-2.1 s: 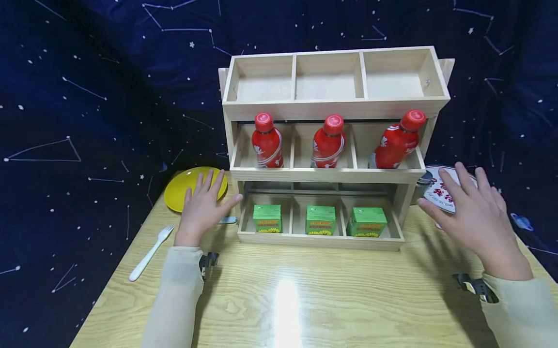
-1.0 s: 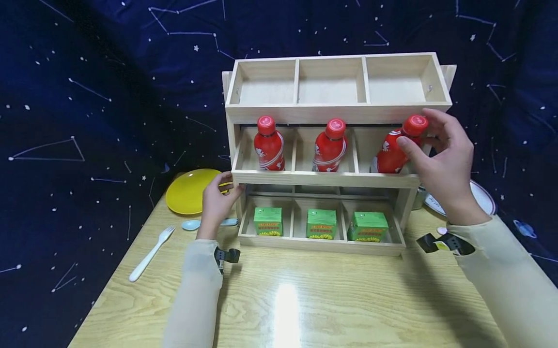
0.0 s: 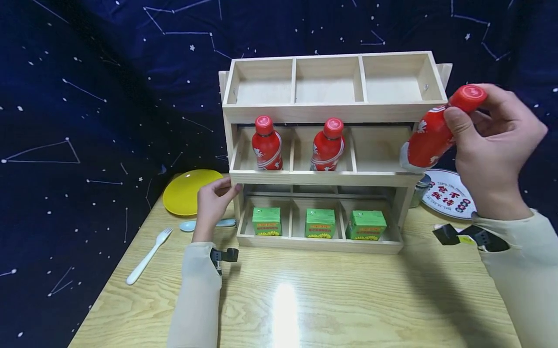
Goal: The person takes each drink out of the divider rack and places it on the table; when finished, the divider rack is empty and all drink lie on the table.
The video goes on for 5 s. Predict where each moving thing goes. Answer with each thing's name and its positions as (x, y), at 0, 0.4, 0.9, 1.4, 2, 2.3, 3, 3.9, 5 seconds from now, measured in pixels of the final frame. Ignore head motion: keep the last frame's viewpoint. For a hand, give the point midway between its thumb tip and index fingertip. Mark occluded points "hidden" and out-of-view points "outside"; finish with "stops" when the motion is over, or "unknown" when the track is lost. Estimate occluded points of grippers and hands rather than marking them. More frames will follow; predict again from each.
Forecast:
red drink bottle: (435, 132) (474, 164) (443, 192) (425, 196) (417, 196) stops
red drink bottle: (329, 147) (329, 147) (329, 147) (329, 147) (329, 147) (329, 147) (329, 147) (329, 147) (376, 150)
right hand: (463, 96) (501, 125) (464, 166) (443, 174) (436, 183) (442, 180) (434, 162) (346, 132) (394, 119)

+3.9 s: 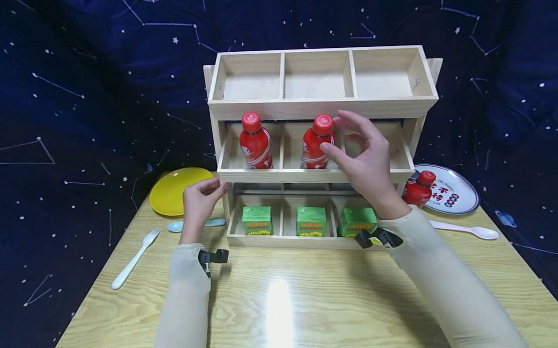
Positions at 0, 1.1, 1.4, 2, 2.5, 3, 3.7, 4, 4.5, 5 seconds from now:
red drink bottle: (317, 144) (366, 149) (410, 186) (432, 216) (418, 217) (413, 215) (419, 214) stops
right hand: (336, 130) (385, 117) (432, 152) (450, 189) (435, 194) (429, 198) (447, 184) (424, 180) (366, 166) (312, 153)

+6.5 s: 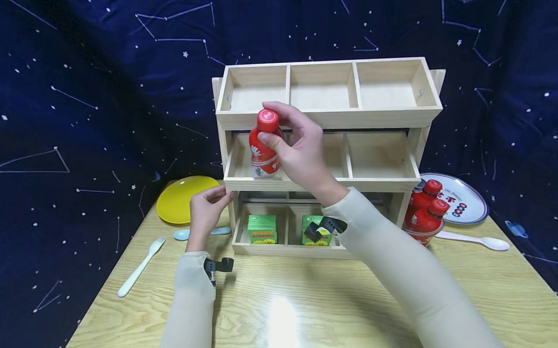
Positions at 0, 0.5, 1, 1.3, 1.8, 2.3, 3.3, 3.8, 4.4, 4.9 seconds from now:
red drink bottle: (265, 145) (306, 169) (363, 207) (396, 222) (437, 243) (453, 241) (450, 233) (451, 227) stops
right hand: (268, 121) (313, 138) (377, 177) (412, 195) (458, 221) (475, 217) (474, 211) (473, 219) (393, 224) (367, 225)

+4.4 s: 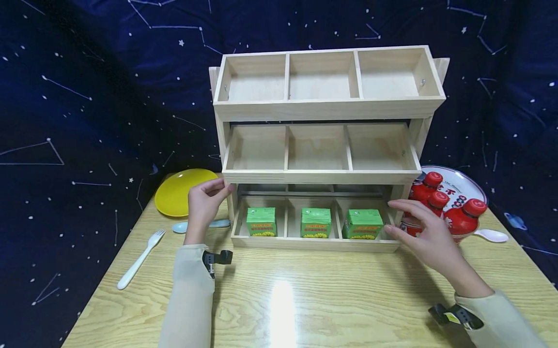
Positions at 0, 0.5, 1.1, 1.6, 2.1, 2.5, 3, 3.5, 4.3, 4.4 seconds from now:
green drink carton: (363, 224) (360, 224) (377, 214) (431, 231) (462, 248) (467, 258) (467, 259) (472, 261) stops
right hand: (392, 217) (366, 219) (391, 210) (441, 224) (473, 237) (481, 248) (480, 252) (473, 240) (364, 221) (357, 218)

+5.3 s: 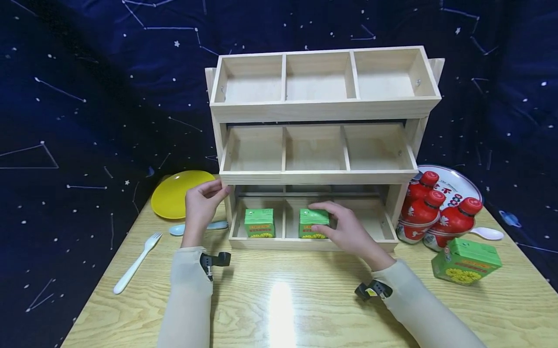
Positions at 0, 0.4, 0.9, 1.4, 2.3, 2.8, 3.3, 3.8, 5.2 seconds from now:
green drink carton: (313, 223) (317, 219) (355, 229) (408, 247) (426, 258) (421, 259) stops
right hand: (316, 218) (321, 210) (360, 217) (413, 234) (430, 251) (425, 252) (394, 242) (328, 237) (260, 217)

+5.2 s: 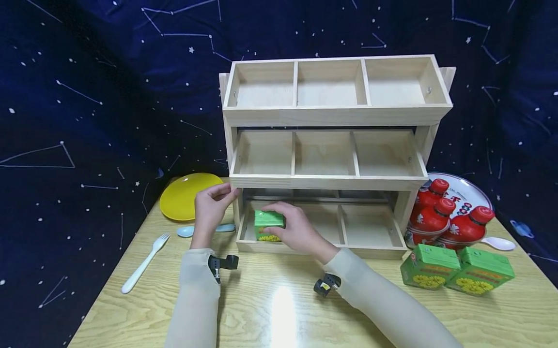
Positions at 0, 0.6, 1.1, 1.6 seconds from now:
green drink carton: (269, 226) (291, 231) (333, 248) (366, 259)
right hand: (268, 220) (290, 222) (333, 239) (367, 250)

